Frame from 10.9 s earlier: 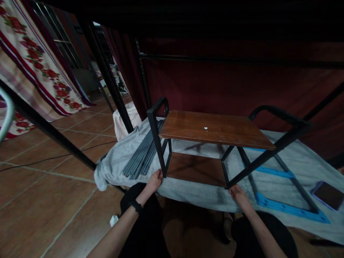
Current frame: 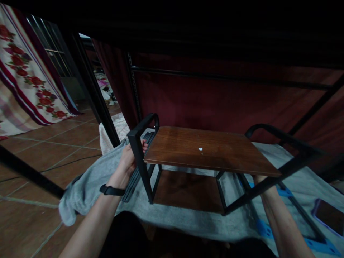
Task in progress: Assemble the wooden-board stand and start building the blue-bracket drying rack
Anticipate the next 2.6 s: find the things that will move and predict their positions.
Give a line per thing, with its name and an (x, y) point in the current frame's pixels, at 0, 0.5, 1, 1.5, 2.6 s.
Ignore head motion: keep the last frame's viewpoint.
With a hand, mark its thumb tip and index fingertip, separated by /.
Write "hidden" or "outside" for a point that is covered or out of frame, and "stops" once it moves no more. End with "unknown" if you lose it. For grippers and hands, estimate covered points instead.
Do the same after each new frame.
left hand: (147, 142)/(146, 143) (135, 130)/(135, 130) (127, 123)/(135, 121) (125, 131)/(131, 134) (147, 112)/(146, 116)
right hand: (252, 163)/(250, 163) (284, 152)/(280, 149) (302, 144)/(294, 141) (291, 142)/(286, 140) (272, 130)/(265, 131)

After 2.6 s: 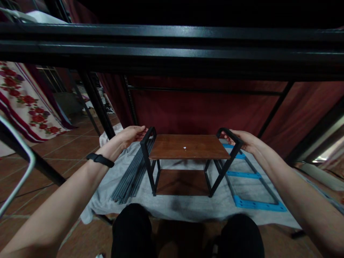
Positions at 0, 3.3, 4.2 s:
two-tier wooden stand with black frame: (184, 158) outside (294, 242)
left hand: (148, 127)/(147, 130) (287, 240)/(280, 239) (277, 235)/(273, 233)
right hand: (228, 132)/(224, 133) outside (334, 229)/(333, 230)

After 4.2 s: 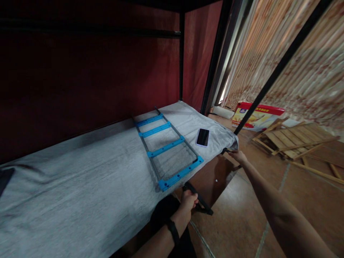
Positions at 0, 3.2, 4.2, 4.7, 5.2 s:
grey ladder frame with blue brackets: (166, 145) (167, 149) (101, 188) (75, 215) (81, 214)
right hand: (230, 153)/(230, 154) (150, 174)/(154, 170) (58, 255)/(74, 238) outside unknown

